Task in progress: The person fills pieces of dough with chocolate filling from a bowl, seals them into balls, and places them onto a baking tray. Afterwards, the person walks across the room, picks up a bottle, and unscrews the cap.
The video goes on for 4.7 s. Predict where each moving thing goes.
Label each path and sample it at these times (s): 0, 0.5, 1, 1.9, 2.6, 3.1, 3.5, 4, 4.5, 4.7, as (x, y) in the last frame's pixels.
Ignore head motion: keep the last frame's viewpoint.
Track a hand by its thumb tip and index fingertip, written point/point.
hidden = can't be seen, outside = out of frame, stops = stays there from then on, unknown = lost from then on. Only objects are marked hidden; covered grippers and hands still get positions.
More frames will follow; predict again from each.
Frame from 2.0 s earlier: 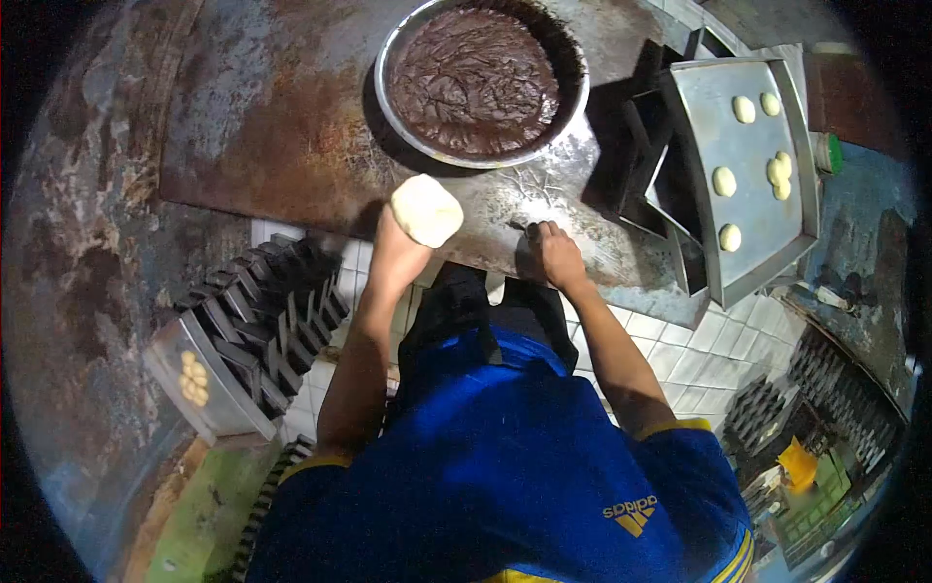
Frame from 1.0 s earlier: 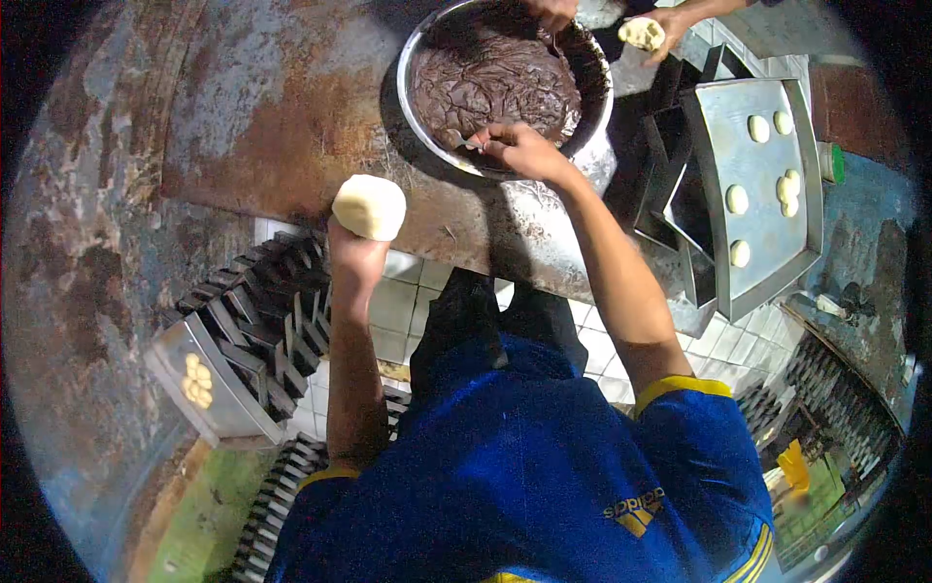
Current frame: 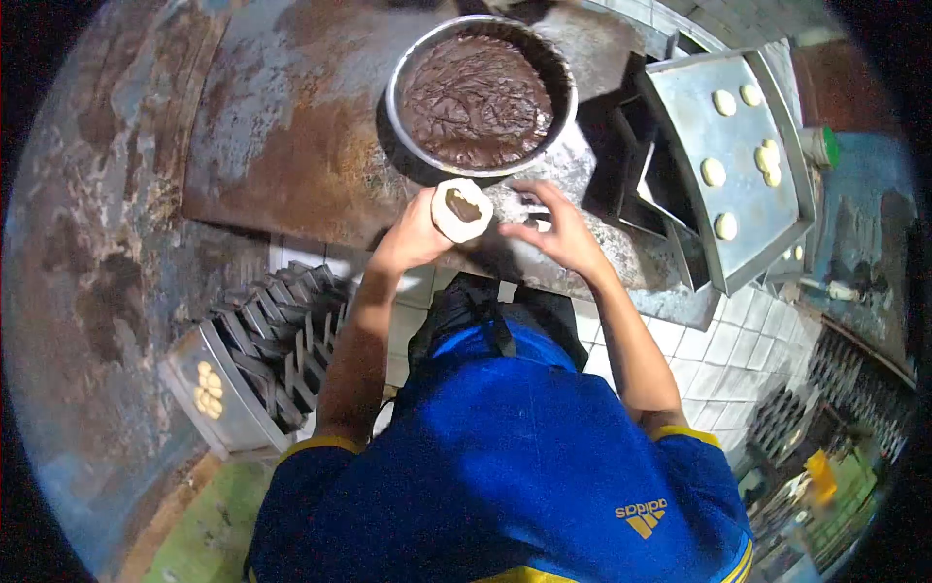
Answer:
dough piece: (460, 210) (498, 211) (508, 196) (719, 192) (787, 233) (785, 223) (755, 210) stops
dough piece: (772, 175) (772, 175) (772, 175) (772, 175) (772, 175) (772, 175) (772, 175) (765, 166) (731, 164) (684, 171)
left hand: (475, 224)/(467, 196) (515, 266)/(527, 212) (479, 188)/(508, 158) (802, 228)/(796, 172) (822, 252)/(825, 206) (793, 250)/(804, 192) (749, 209)/(755, 183) (751, 196)/(746, 178) (737, 120)/(732, 156) (703, 113)/(700, 145)
right hand: (507, 233)/(518, 188) (521, 221)/(522, 202) (532, 224)/(530, 173) (745, 230)/(735, 172) (810, 291)/(809, 271) (796, 231)/(800, 215) (755, 209)/(774, 187) (771, 170)/(770, 169) (736, 166)/(732, 162) (708, 126)/(697, 129)

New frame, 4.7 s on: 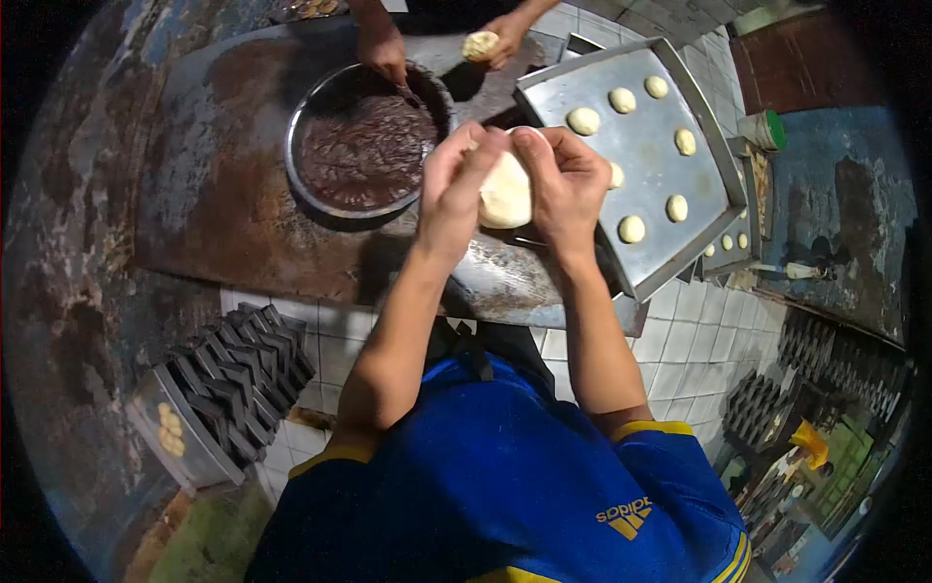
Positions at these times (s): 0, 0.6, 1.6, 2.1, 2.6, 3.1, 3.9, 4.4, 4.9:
metal spoon: (524, 240) (435, 260) (342, 187) (333, 191) (264, 220) (427, 266) (516, 299) stops
dough piece: (502, 189) (346, 248) (264, 256) (257, 252) (267, 228) (313, 224) (522, 246) (649, 260) (692, 241)
left hand: (487, 126)/(505, 159) (357, 257)/(345, 227) (272, 253)/(269, 242) (271, 245)/(267, 238) (279, 223)/(277, 212) (320, 231)/(319, 212) (543, 257)/(544, 230) (658, 268)/(648, 239) (707, 243)/(687, 213)
right hand: (517, 135)/(513, 140) (429, 243)/(444, 244) (352, 199)/(351, 187) (345, 197)/(340, 182) (310, 242)/(276, 218) (429, 273)/(431, 258) (567, 290)/(564, 211) (671, 275)/(675, 242) (710, 249)/(699, 222)

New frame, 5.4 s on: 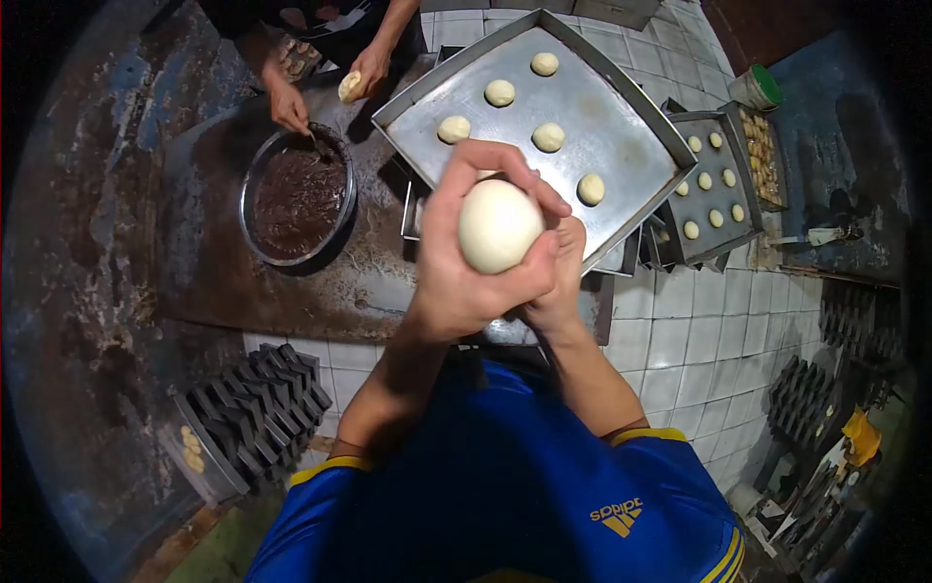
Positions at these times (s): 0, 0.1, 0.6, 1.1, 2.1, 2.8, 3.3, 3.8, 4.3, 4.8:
metal spoon: (323, 318) (323, 318) (323, 318) (323, 318) (323, 318) (323, 318) (323, 318) (329, 308) (334, 301) (337, 296)
dough piece: (499, 226) (479, 245) (576, 194) (634, 149) (619, 141) stops
dough piece: hidden hidden hidden hidden hidden (531, 176) (391, 302) (241, 238) (209, 287) (241, 293)
metal baking tray: (534, 143) (534, 143) (534, 143) (534, 143) (533, 152) (600, 167) (530, 153) (523, 146) stops
left hand: (551, 244)/(524, 177) (559, 264)/(517, 165) (600, 219)/(588, 144) (565, 173)/(554, 92) (453, 201)/(450, 186) (484, 160)/(483, 142) (451, 219)/(450, 203) (213, 223)/(244, 235) (229, 281)/(230, 245) (249, 300)/(241, 285)
right hand: (510, 235)/(492, 205) (515, 265)/(497, 207) (579, 212)/(588, 160) (634, 153)/(637, 133) (610, 315)/(550, 324) (515, 191)/(519, 167) (400, 315)/(399, 294) (234, 241)/(246, 234) (168, 277)/(185, 273) (363, 302)/(364, 296)

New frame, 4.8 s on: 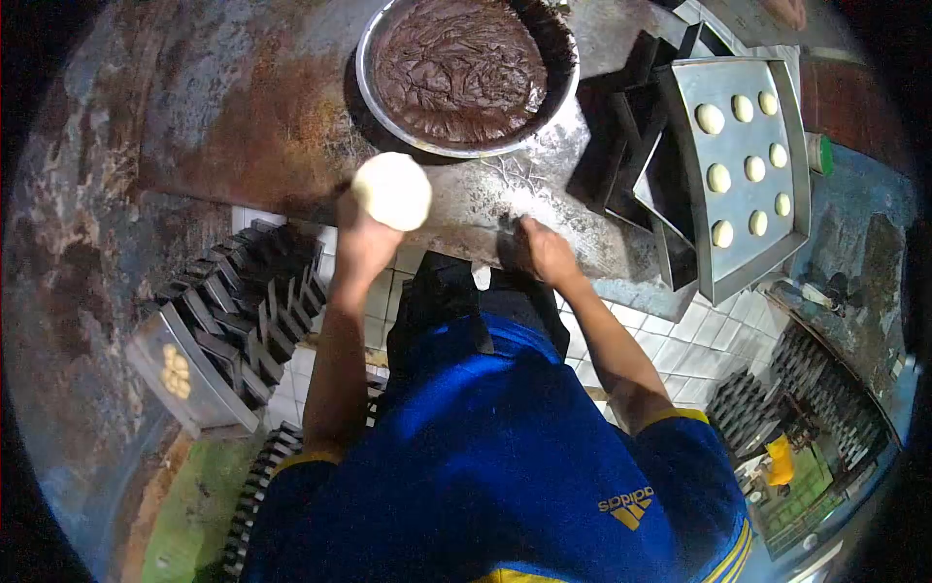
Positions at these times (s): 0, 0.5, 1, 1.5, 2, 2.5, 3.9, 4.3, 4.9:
metal spoon: (511, 222) (499, 112) (493, 119) (424, 165) (470, 178) hidden hidden hidden hidden
dough piece: (392, 191) (361, 172) (370, 173) (401, 172) (419, 181) (516, 218) (758, 290) (783, 308) (755, 288)
left hand: (408, 207)/(396, 177) (383, 183)/(364, 155) (404, 182)/(387, 164) (430, 184)/(405, 156) (451, 203)/(440, 172) (533, 256)/(531, 222) (791, 307)/(782, 284) (824, 356)/(835, 328) (786, 305)/(800, 275)
right hand: (529, 233)/(527, 225) (526, 123)/(506, 114) (520, 125)/(505, 115) (480, 167)/(454, 155) (520, 227)/(512, 202) (535, 280)/(548, 201) (779, 318)/(783, 296) (793, 332)/(798, 291) (769, 340)/(767, 318)

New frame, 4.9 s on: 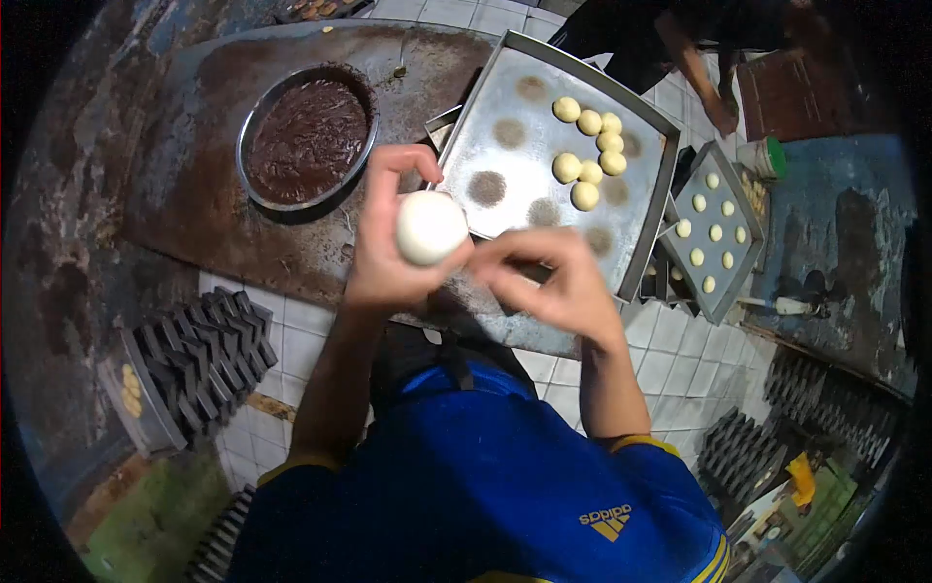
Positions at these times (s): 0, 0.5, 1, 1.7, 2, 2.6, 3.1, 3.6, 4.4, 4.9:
metal spoon: hidden (351, 253) (351, 253) (351, 253) (351, 253) (334, 246) (320, 241) (311, 175) (217, 199) (271, 218)
dough piece: (431, 227) (485, 187) stops
dough piece: (584, 195) (584, 195) (584, 195) (494, 209) (402, 174) (285, 235) (243, 244) (232, 238) (249, 227) (246, 215)
left hand: (472, 228)/(425, 169) (459, 212)/(425, 143) (404, 258)/(377, 215) (440, 176)/(462, 185) (307, 140)/(355, 173) (249, 212)/(260, 188) (231, 241)/(232, 227) (221, 235)/(221, 223) (236, 223)/(232, 215) (240, 213)/(241, 200)
right hand: (484, 290)/(477, 263) (481, 194)/(480, 172) (508, 152)/(497, 146) (481, 205)/(487, 197) (337, 165)/(354, 163) (190, 209)/(208, 199) (335, 254)/(336, 242) (328, 170)/(339, 171) (241, 195)/(237, 195) (302, 248)/(283, 221)

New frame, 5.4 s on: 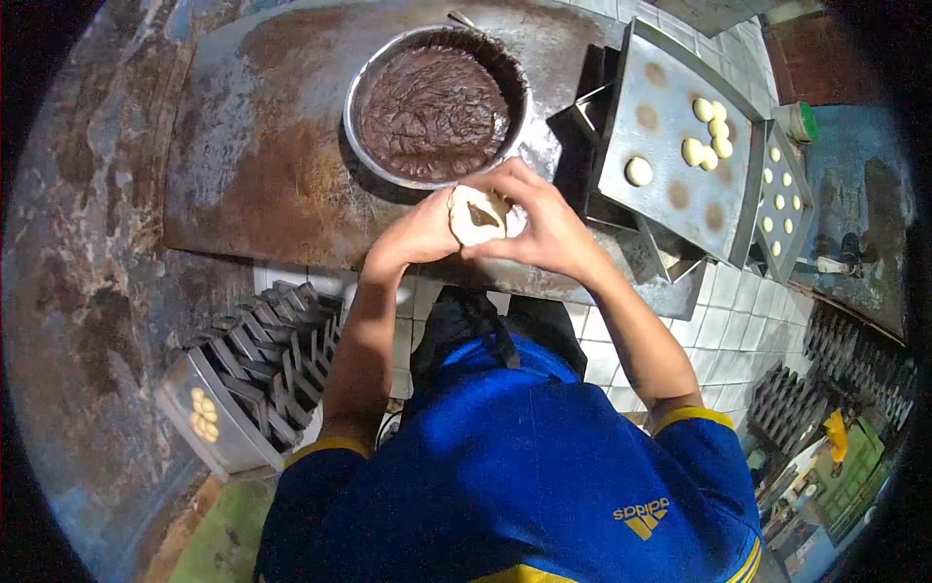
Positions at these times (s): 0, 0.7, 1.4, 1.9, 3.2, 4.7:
dough piece: (478, 216) (630, 228) (703, 207) (755, 244) (681, 195) (681, 195)
dough piece: (693, 150) (693, 150) (693, 150) (693, 150) (693, 150) (496, 219)
left hand: (492, 240)/(499, 211) (657, 226)/(666, 213) (776, 240)/(761, 207) (830, 283)/(840, 235) (683, 214)/(683, 191) (507, 208)/(488, 178)
right hand: (476, 251)/(474, 181) (681, 270)/(682, 221) (762, 244)/(749, 212) (808, 279)/(795, 243) (709, 178)/(699, 165) (473, 176)/(479, 176)

